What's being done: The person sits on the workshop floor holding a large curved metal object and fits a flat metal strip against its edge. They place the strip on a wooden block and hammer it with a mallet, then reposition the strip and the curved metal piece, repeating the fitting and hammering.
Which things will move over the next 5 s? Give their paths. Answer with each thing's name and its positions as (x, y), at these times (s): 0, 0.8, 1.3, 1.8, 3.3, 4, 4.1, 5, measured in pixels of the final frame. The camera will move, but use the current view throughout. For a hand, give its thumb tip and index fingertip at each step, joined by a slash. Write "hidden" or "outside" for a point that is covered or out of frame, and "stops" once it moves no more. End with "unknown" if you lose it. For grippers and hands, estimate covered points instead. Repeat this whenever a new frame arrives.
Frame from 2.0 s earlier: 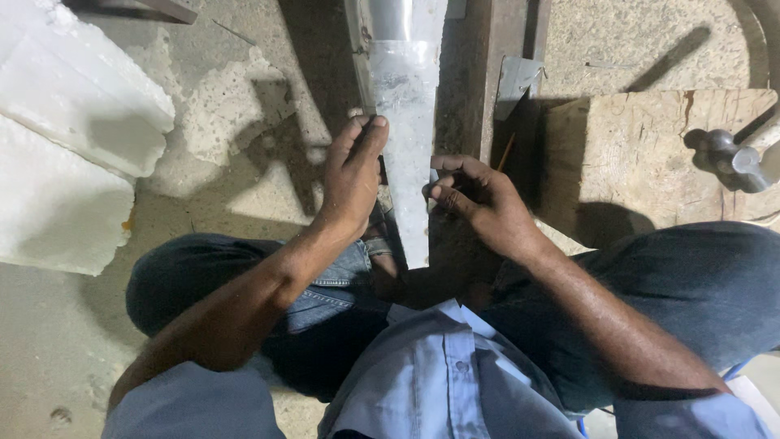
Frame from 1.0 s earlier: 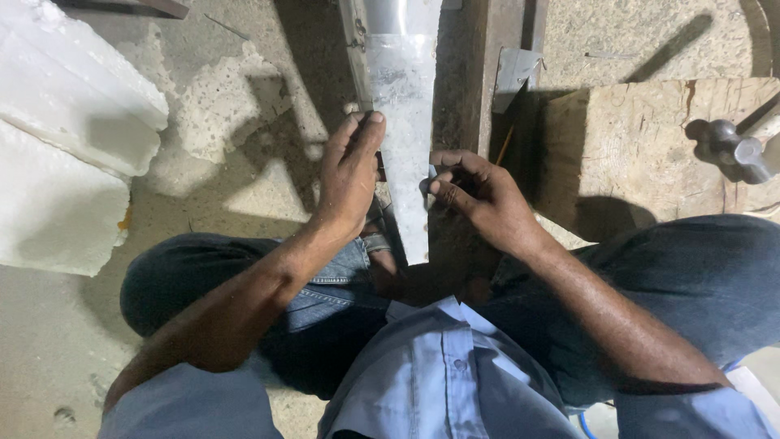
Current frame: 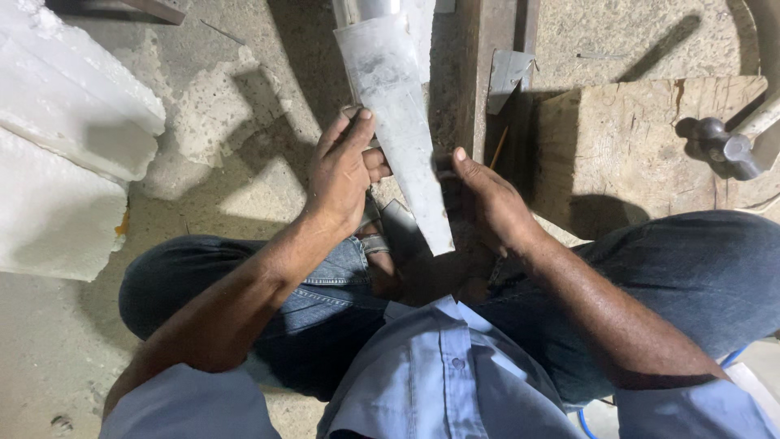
tapered flat metal strip: (400, 128) (423, 112) (435, 118) stops
left hand: (363, 117)/(379, 112) (411, 152)/(404, 120) (401, 273)/(404, 247) (388, 238)/(394, 216) stops
right hand: (464, 155)/(438, 169) (428, 135)/(432, 104) (430, 80)/(440, 44) (430, 84)/(437, 50) (428, 81)/(432, 50) (405, 92)/(430, 51) stops

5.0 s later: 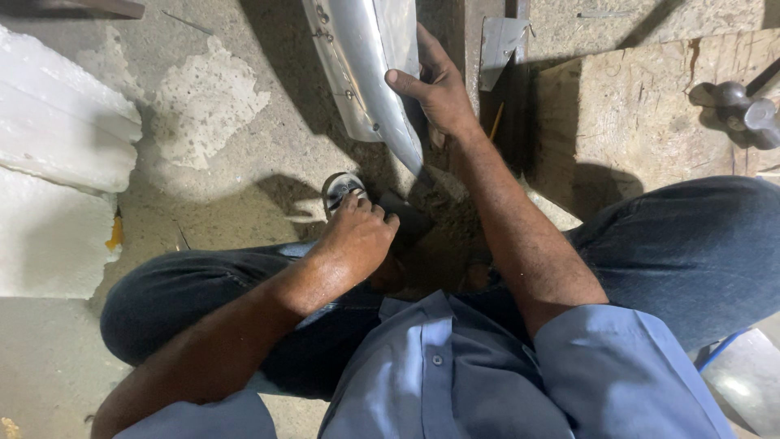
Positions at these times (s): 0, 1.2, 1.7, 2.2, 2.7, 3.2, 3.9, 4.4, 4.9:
left hand: (380, 236)/(384, 217) (382, 232)/(389, 214) (383, 232)/(384, 218) (384, 231)/(388, 214) (385, 231)/(388, 214) (395, 240)/(395, 216) (397, 239)/(396, 212) (391, 233)/(398, 211) (389, 235)/(388, 213)
right hand: (388, 81)/(409, 24) (390, 77)/(414, 24) (390, 77)/(417, 29) (391, 75)/(416, 24) (392, 78)/(415, 24) (398, 78)/(423, 29) (400, 76)/(426, 26) (400, 75)/(424, 26) (407, 75)/(436, 21)

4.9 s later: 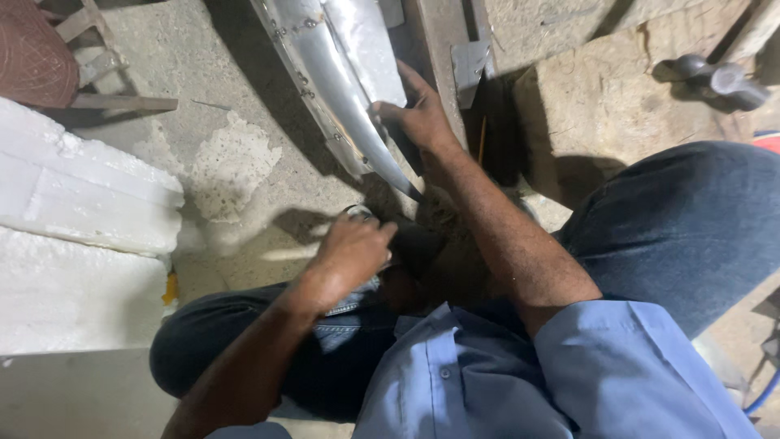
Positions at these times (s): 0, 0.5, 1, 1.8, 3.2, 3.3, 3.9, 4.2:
tapered flat metal strip: (402, 143) (424, 191) (549, 129) (575, 116) (639, 144) (626, 132) (644, 144) (622, 132)
ball-peen hammer with pale handle: (746, 44) (746, 44) (746, 44) (733, 245) (734, 228) (731, 221) (703, 218) (715, 215)
left hand: (383, 253)/(380, 234) (370, 164)/(423, 179) (527, 153)/(523, 151) (537, 153)/(517, 145) (575, 163)/(550, 157) (560, 154)/(538, 151) (570, 154)/(555, 147) (559, 134)/(544, 130)
right hand: (374, 112)/(393, 63) (491, 148)/(485, 144) (757, 50)/(706, 23) (720, 198)/(709, 181) (722, 279)/(704, 278) (730, 281)/(720, 272) (705, 281)/(702, 269) (723, 282)/(716, 267)

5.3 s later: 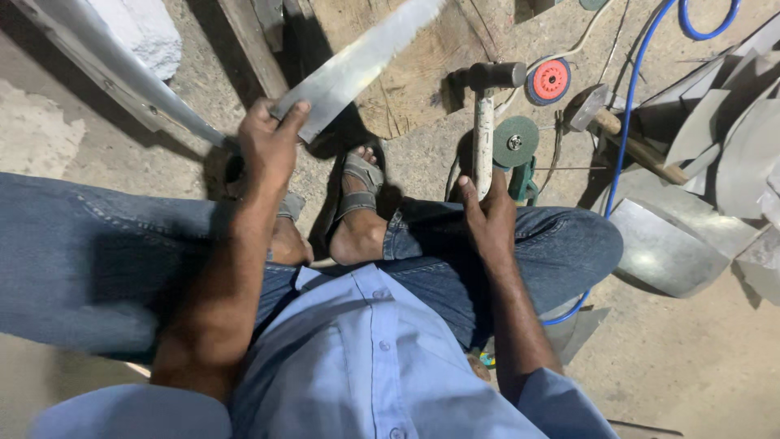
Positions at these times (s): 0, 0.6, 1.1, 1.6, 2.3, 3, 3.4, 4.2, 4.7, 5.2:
tapered flat metal strip: (357, 67) (347, 58) (350, 62) (356, 84) (334, 102) (335, 91) (337, 86) (337, 89) (337, 92) (300, 91)
ball-peen hammer with pale handle: (484, 128) (428, 133) (463, 101) stops
left hand: (305, 104)/(296, 107) (338, 104)/(334, 130) (342, 124)/(328, 152) (351, 117)/(331, 148) (318, 151)/(307, 176) (315, 144)/(313, 153) (314, 140)/(316, 151) (317, 140)/(320, 151) (315, 140)/(318, 157) (270, 157)/(281, 159)
right hand: (465, 181)/(478, 166) (432, 189)/(439, 174) (413, 198)/(412, 172) (345, 247)/(388, 250) (369, 168)/(365, 166) (371, 222)/(376, 212) (365, 220)/(373, 208) (365, 216)/(367, 199) (363, 192)/(366, 182) (348, 123)/(335, 112)

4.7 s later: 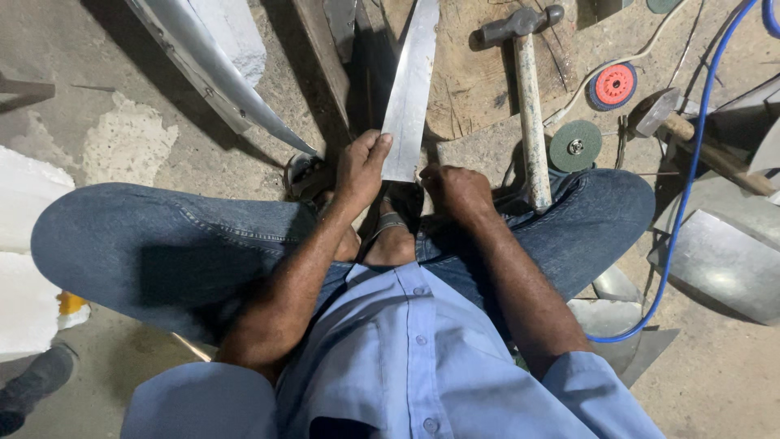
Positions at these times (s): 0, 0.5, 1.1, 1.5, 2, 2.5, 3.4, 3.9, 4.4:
tapered flat metal strip: (411, 91) (387, 85) (334, 146) (344, 124) (336, 119) (329, 118) (427, 36) (464, 55) (476, 45)
ball-peen hammer with pale handle: (530, 100) (530, 100) (530, 100) (530, 100) (530, 100) (530, 100) (528, 87) (570, 154) (705, 87)
left hand: (388, 136)/(388, 153) (356, 145)/(363, 149) (273, 99)/(273, 89) (269, 95)/(259, 44) (303, 114)/(297, 69) (298, 112)/(289, 69) (380, 47)/(372, 68) (405, 58)/(362, 40) (427, 69)/(420, 85)
right hand: (426, 188)/(428, 179) (429, 113)/(415, 106) (362, 172)/(349, 130) (366, 164)/(357, 124) (356, 155)/(354, 120) (350, 153)/(343, 117) (512, 148)/(531, 121) (547, 205)/(543, 178) (621, 166)/(600, 145)

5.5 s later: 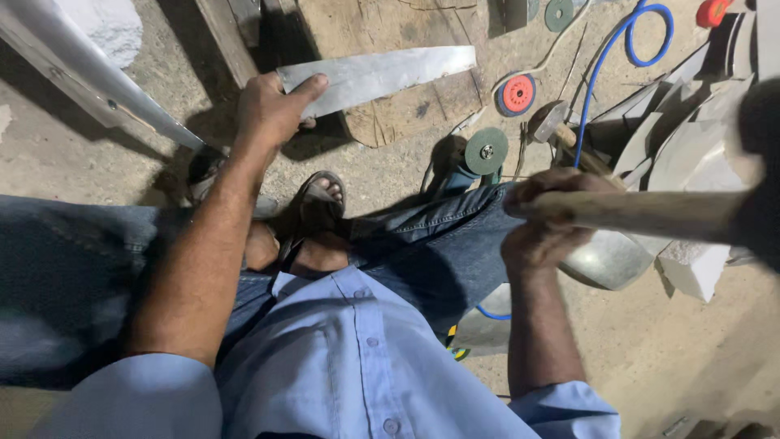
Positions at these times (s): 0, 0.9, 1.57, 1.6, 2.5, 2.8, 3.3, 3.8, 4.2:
tapered flat metal strip: (372, 77) (333, 82) (330, 79) (332, 78) (345, 80) (361, 84) (362, 84) (362, 81) (394, 83)
ball-peen hammer with pale handle: (676, 213) (603, 149) (524, 91) (532, 94) (480, 113) (495, 113) (469, 121) (485, 110) (610, 125)
left hand: (320, 85)/(310, 90) (279, 86)/(262, 91) (273, 81)/(261, 90) (275, 81)/(263, 91) (293, 81)/(278, 89) (307, 86)/(293, 94) (317, 88)/(306, 94) (309, 79)/(296, 87) (343, 87)/(318, 102)
right hand: (539, 213)/(541, 181) (516, 189)/(524, 168) (502, 160)/(513, 148) (507, 164)/(518, 147) (477, 164)/(493, 158) (482, 167)/(495, 161) (470, 169)/(490, 162) (481, 175)/(487, 177) (550, 212)/(538, 190)

